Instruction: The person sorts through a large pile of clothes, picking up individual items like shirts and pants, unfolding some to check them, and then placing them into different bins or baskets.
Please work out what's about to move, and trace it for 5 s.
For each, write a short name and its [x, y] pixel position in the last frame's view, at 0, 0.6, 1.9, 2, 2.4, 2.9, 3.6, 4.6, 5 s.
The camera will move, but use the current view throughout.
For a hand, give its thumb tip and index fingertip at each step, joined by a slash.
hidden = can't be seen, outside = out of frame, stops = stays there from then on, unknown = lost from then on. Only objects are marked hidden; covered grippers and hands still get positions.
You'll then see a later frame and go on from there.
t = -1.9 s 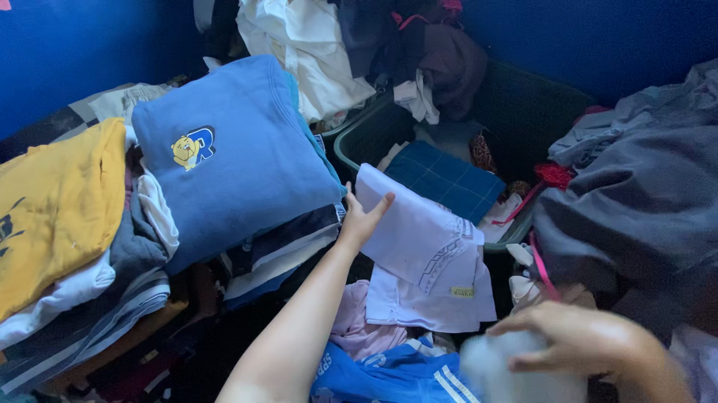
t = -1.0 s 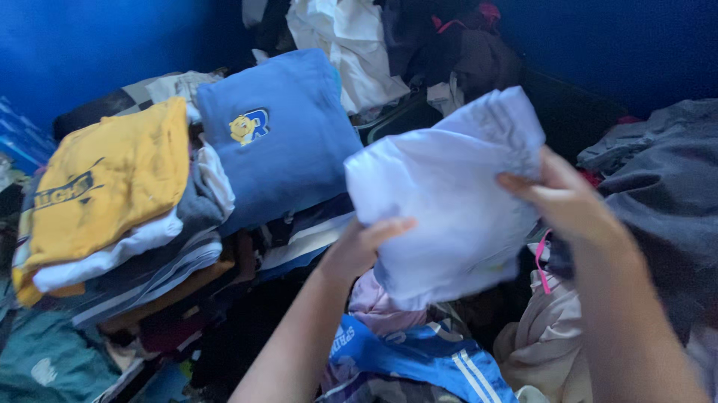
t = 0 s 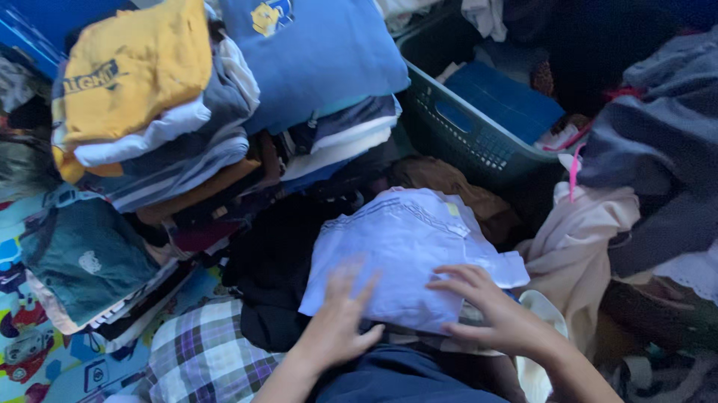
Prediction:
lavender folded pants: [398, 257] [406, 258] [409, 244] [409, 245] [441, 159] outside [508, 88] [533, 47] [533, 47]
blue sweatshirt with bear logo: [314, 56] [314, 56] [314, 56] [314, 56] [314, 56] [314, 56] [314, 56] [331, 22] [385, 22]
left hand: [377, 331]/[376, 273] [385, 330]/[402, 268] [349, 294]/[334, 253] [337, 282]/[338, 259] [395, 148]/[404, 136] unknown
right hand: [446, 331]/[430, 289] [453, 346]/[405, 285] [486, 276]/[478, 241] [474, 274]/[468, 237] [491, 234]/[472, 208] outside [488, 148]/[481, 146] [393, 13]/[340, 48] outside

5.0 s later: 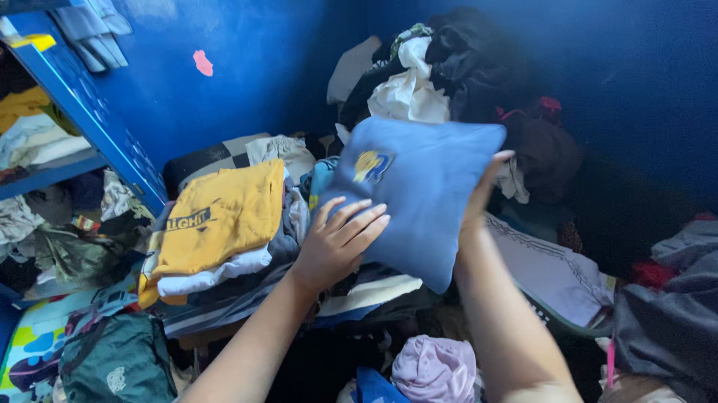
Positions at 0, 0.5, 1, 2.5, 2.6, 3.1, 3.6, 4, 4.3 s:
blue sweatshirt with bear logo: [415, 196] [550, 147] [513, 243] [544, 261] [544, 261] [544, 261] [544, 261] hidden hidden
teal hoodie with yellow lettering: [323, 179] [323, 179] [323, 179] [379, 183] [386, 184] [575, 154] [549, 197] [542, 205] [518, 242]
left hand: [368, 242]/[385, 219] [442, 142]/[463, 107] [445, 225]/[450, 224] [367, 208]/[384, 197] [383, 202]/[393, 192] [506, 121]/[532, 125] [513, 142]/[522, 150] [487, 166]/[484, 160] [455, 236]/[452, 232]
right hand: [475, 149]/[437, 137] [601, 175]/[695, 159] [514, 284]/[531, 293] [423, 195]/[418, 171] [469, 192]/[435, 176] [644, 201]/[605, 179] [653, 213]/[617, 200] [596, 230]/[630, 181] [545, 286]/[533, 255]

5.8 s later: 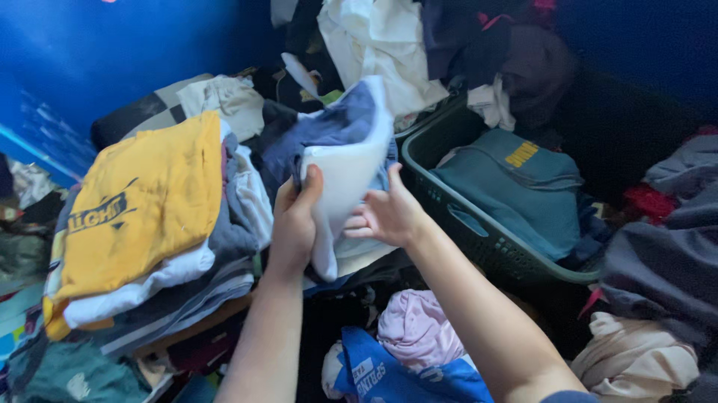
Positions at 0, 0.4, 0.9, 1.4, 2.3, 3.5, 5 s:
navy patterned garment folded with a white one: [331, 157] [482, 125] [526, 191] [499, 184] [508, 198] [508, 198] hidden
light blue patched denim shorts: hidden [316, 180] [316, 180] [316, 180] [316, 180] [473, 69] [515, 171]
left hand: [321, 174]/[337, 174] [392, 176]/[420, 154] [434, 180]/[455, 172] [469, 203]/[470, 164] [310, 260]/[308, 236] [327, 264]/[308, 240] [436, 184]/[444, 178]
right hand: [395, 160]/[335, 188] [495, 141]/[436, 138] [656, 156]/[655, 158] [469, 224]/[493, 194] [333, 270]/[309, 223] [530, 24]/[529, 17] [462, 213]/[472, 172]

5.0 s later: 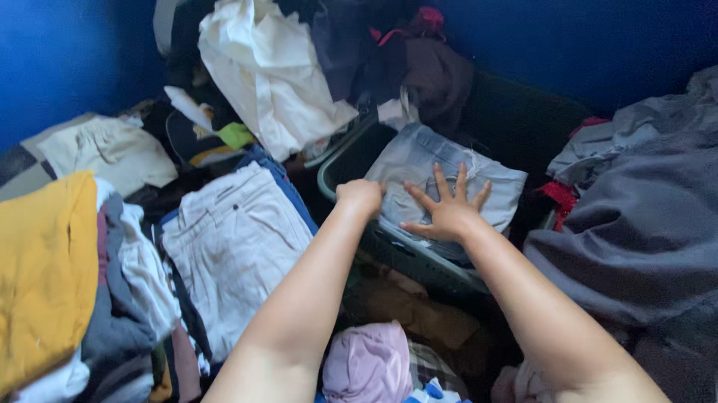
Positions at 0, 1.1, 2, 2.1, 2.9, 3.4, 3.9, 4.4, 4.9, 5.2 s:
white folded shorts: [236, 252] [236, 252] [236, 252] [236, 252] [236, 252] [228, 260] [238, 263] [404, 13] [447, 158] [440, 187]
left hand: [374, 203]/[381, 195] [213, 401]/[220, 349] [129, 350]/[98, 293] [120, 352]/[84, 295] [222, 256]/[187, 239] [239, 268]/[215, 262] [217, 321]/[206, 322] [288, 188]/[288, 207] [399, 165]/[403, 173] [398, 193]/[391, 204]
right hand: [402, 233]/[406, 188] [280, 306]/[261, 272] [196, 342]/[162, 277] [243, 324]/[211, 267] [242, 261]/[276, 220] [264, 279]/[291, 239] [249, 267]/[247, 270] [430, 84]/[410, 91] [445, 214]/[445, 237] [493, 154]/[490, 158]

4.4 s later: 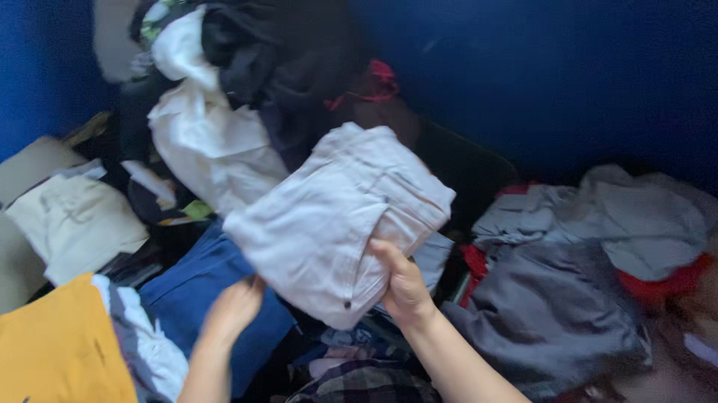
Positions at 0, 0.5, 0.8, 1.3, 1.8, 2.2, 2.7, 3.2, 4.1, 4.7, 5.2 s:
light blue patched denim shorts: [432, 257] [432, 257] [432, 257] [432, 257] [432, 257] [432, 257] [432, 257] [432, 257] [432, 257] [432, 257] [392, 254]
white folded shorts: [342, 222] [395, 242] [393, 246] [387, 251] [390, 241] [424, 215] [433, 191] [416, 207] [424, 203] stops
brown patterned cloth: hidden hidden [425, 200] [429, 208] [632, 214] [600, 189] stops
mauve garment with pink drawstring: [379, 112] [379, 112] [379, 112] [379, 112] [379, 112] [379, 112] [379, 112] [386, 120] [331, 127] [350, 102] [350, 102]
left hand: [258, 276]/[260, 280] [355, 236]/[360, 233] [357, 246]/[353, 247] [349, 250]/[347, 246] [353, 241]/[354, 234] [399, 212]/[403, 206] [405, 186]/[406, 170] [353, 180]/[377, 163] [317, 157]/[323, 144] [351, 196]/[349, 182] [371, 273]/[354, 250]
right hand: [369, 246]/[356, 232] [389, 300]/[390, 312] [441, 202]/[440, 203] [434, 224]/[437, 226] [522, 217]/[551, 210] [446, 237]/[444, 242] [456, 206]/[476, 210] [402, 214]/[420, 201] [321, 162]/[322, 153] [388, 239]/[398, 226] [356, 267]/[363, 237]

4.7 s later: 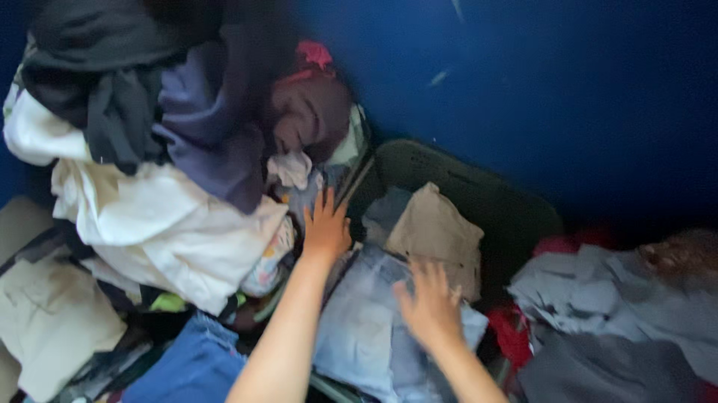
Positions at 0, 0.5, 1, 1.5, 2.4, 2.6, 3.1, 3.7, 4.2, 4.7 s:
light blue patched denim shorts: [376, 330] [392, 317] [388, 383] stops
left hand: [347, 225]/[343, 204] [382, 336]/[358, 303] outside outside outside outside outside outside outside outside
right hand: [399, 288]/[412, 263] [362, 329]/[366, 288] outside outside outside outside outside outside outside outside

